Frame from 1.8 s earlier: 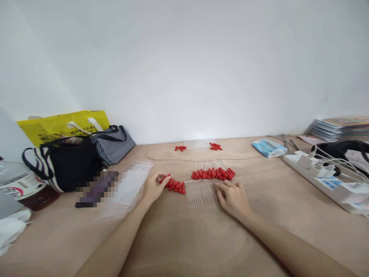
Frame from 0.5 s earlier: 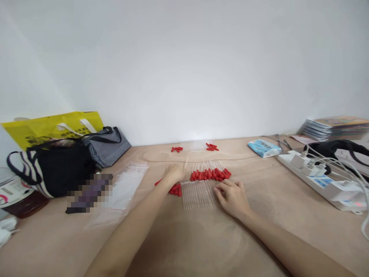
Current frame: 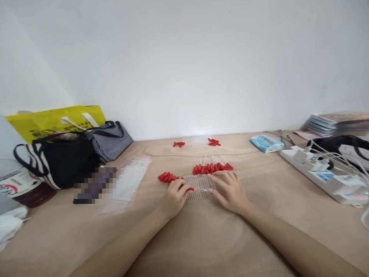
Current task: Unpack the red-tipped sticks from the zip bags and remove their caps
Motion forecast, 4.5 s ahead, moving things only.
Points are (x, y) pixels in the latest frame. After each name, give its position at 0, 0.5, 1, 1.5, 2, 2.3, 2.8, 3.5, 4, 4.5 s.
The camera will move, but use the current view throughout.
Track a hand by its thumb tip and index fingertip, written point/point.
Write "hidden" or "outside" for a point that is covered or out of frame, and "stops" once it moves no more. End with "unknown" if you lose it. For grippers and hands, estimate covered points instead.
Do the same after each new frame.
red rubber cap: (190, 189) (197, 191) (198, 193) (200, 199) (192, 194) (154, 166) (161, 173) hidden hidden hidden
clear glass tube: (203, 190) (207, 192) (205, 194) (206, 198) (212, 183) (218, 183) (215, 184) hidden hidden hidden
red rubber cap: hidden hidden hidden hidden hidden hidden (195, 169) (195, 169) (195, 167) (190, 181)
left hand: (191, 190)/(190, 189) (199, 195)/(199, 189) (199, 196)/(202, 193) (199, 199)/(202, 201) (190, 194)/(194, 191) (157, 169)/(158, 164) (163, 170)/(162, 172) (169, 168)/(170, 168) (197, 170)/(194, 170) (186, 183)/(187, 182)
right hand: (211, 189)/(209, 177) (208, 191)/(204, 190) (206, 195)/(201, 193) (210, 198)/(207, 199) (219, 187)/(215, 185) (222, 183)/(215, 182) (219, 183)/(215, 184) (221, 180)/(218, 183) (222, 179)/(220, 181) (218, 183)/(215, 170)

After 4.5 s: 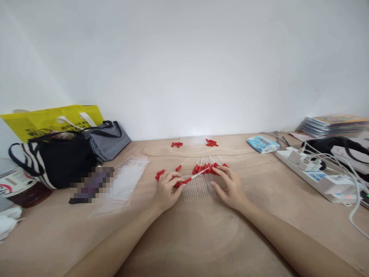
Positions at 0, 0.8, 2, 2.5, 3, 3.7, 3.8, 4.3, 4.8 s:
red rubber cap: (187, 181) (194, 192) (197, 197) (179, 180) (157, 172) (159, 173) (159, 173) hidden hidden
clear glass tube: (200, 173) (203, 192) (203, 196) (214, 179) (216, 184) (214, 186) hidden hidden hidden
red rubber cap: (178, 168) (171, 147) (171, 147) (171, 147) (171, 147) (171, 147) (171, 147) (173, 143) (174, 145)
left hand: (183, 183)/(184, 182) (195, 196)/(198, 189) (196, 195)/(199, 198) (175, 182)/(180, 176) (159, 172)/(157, 171) (162, 159)/(162, 159) (166, 156)/(167, 154) (175, 149)/(174, 146) (173, 149)/(176, 150)
right hand: (214, 183)/(212, 171) (204, 194)/(200, 191) (205, 198)/(204, 198) (221, 181)/(215, 179) (223, 185)/(218, 184) (218, 182)/(215, 182) stops

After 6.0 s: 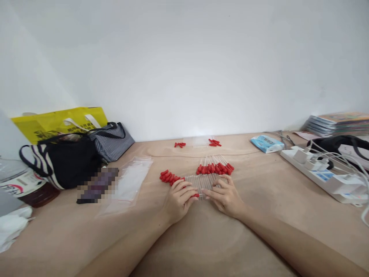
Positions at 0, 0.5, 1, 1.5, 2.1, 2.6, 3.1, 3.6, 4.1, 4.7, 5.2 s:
red rubber cap: (195, 195) (194, 198) (161, 170) (164, 173) hidden hidden hidden hidden hidden hidden hidden
clear glass tube: (203, 196) (203, 198) (222, 179) (221, 186) hidden hidden hidden hidden hidden hidden hidden
red rubber cap: hidden hidden hidden (199, 170) (199, 170) (198, 170) (193, 163) (199, 191) (199, 192) (199, 196) (179, 175)
clear glass tube: hidden hidden hidden hidden hidden hidden (201, 156) (207, 190) (205, 193) (206, 196) (219, 179)
left hand: (196, 197)/(198, 195) (192, 197)/(195, 199) (162, 172)/(161, 166) (165, 170)/(163, 172) (187, 168)/(186, 170) (202, 167)/(197, 172) (191, 167)/(191, 170) (197, 192)/(196, 194) (199, 194)/(202, 190) (198, 195)/(200, 198) (175, 178)/(178, 173)
right hand: (208, 196)/(203, 193) (213, 195)/(210, 195) (229, 182)/(225, 180) (225, 182)/(220, 181) (225, 179)/(219, 178) (226, 176)/(222, 175) (225, 176)/(221, 171) (208, 194)/(204, 187) (207, 194)/(204, 193) (208, 196)/(206, 197) (224, 181)/(219, 183)

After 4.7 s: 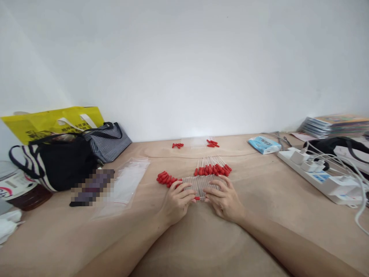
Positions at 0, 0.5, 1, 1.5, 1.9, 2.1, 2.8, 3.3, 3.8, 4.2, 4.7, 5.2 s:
red rubber cap: (197, 199) (176, 177) (156, 173) (158, 173) hidden hidden hidden hidden hidden hidden hidden hidden
clear glass tube: (203, 199) (216, 180) (222, 184) (220, 189) hidden hidden hidden hidden hidden hidden hidden hidden
red rubber cap: hidden hidden hidden (196, 172) (196, 172) (205, 172) (195, 179) (197, 191) (198, 193) (200, 197) (186, 193) (153, 168)
clear glass tube: hidden hidden hidden hidden hidden hidden (207, 174) (207, 194) (205, 194) (206, 197) (216, 183) (222, 180)
left hand: (195, 197)/(197, 200) (172, 180)/(175, 175) (158, 171)/(158, 173) (155, 170)/(157, 170) (188, 179)/(189, 178) (210, 177)/(207, 173) (192, 182)/(191, 183) (192, 193)/(192, 195) (201, 197)/(202, 192) (198, 196)/(199, 198) (187, 192)/(191, 193) (155, 172)/(152, 167)
right hand: (206, 198)/(203, 199) (221, 183)/(217, 185) (226, 183)/(220, 182) (220, 183)/(217, 185) (227, 174)/(225, 177) (231, 171)/(230, 173) (225, 177)/(220, 173) (205, 196)/(202, 188) (207, 194)/(202, 191) (208, 195)/(205, 195) (220, 186)/(215, 184) (231, 184)/(223, 183)

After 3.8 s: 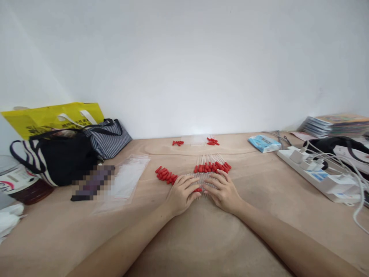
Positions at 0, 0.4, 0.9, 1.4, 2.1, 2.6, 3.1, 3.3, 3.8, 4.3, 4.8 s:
red rubber cap: (198, 190) (199, 193) (186, 189) (153, 165) (158, 170) (158, 170) hidden hidden hidden hidden hidden
clear glass tube: (205, 191) (205, 193) (215, 180) (221, 178) (220, 186) hidden hidden hidden hidden hidden hidden
red rubber cap: hidden hidden hidden (228, 166) (228, 166) (226, 166) (220, 161) (212, 179) (208, 187) (206, 194) (208, 195)
clear glass tube: hidden hidden hidden hidden hidden hidden (211, 156) (199, 178) (199, 187) (200, 193) (201, 195)
left hand: (200, 194)/(201, 189) (197, 193)/(199, 194) (186, 189)/(190, 189) (154, 168)/(152, 164) (155, 165)/(155, 167) (155, 167)/(154, 166) (171, 174)/(173, 173) (186, 185)/(189, 176) (198, 187)/(200, 187) (197, 190)/(196, 192) (195, 191)/(197, 195)
right hand: (206, 191)/(201, 188) (207, 192)/(204, 192) (219, 183)/(214, 181) (230, 182)/(222, 180) (221, 181)/(217, 183) (221, 167)/(222, 164) (224, 164)/(222, 163) (218, 178)/(213, 177) (207, 190)/(205, 186) (209, 195)/(208, 195) (210, 196)/(211, 200)

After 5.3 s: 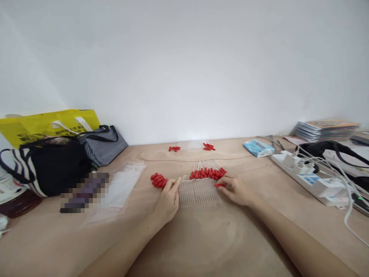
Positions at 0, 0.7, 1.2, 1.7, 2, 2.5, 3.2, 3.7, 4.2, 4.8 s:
clear glass tube: (180, 183) (186, 188) hidden hidden hidden hidden hidden hidden hidden hidden
red rubber cap: (223, 171) (223, 171) (223, 171) (224, 172) (217, 177) (202, 195) (199, 202) (198, 203) (218, 180) (223, 183)
clear glass tube: hidden hidden hidden hidden (207, 173) (193, 196) (194, 202) (193, 204) (182, 189) (183, 187)
left hand: (177, 189)/(185, 178) (190, 199)/(191, 196) (190, 207)/(190, 194) (186, 206)/(187, 193) (184, 194)/(186, 186) (193, 197)/(196, 196) (193, 200)/(192, 202) (193, 201)/(192, 203) (178, 192)/(183, 189) (179, 188)/(184, 188)
right hand: (220, 188)/(218, 188) (223, 176)/(224, 180) (221, 178)/(220, 172) (224, 175)/(224, 174) (221, 180)/(218, 179) (205, 198)/(202, 195) (201, 203)/(201, 203) (203, 205)/(203, 207) (220, 183)/(217, 182) (222, 183)/(227, 187)

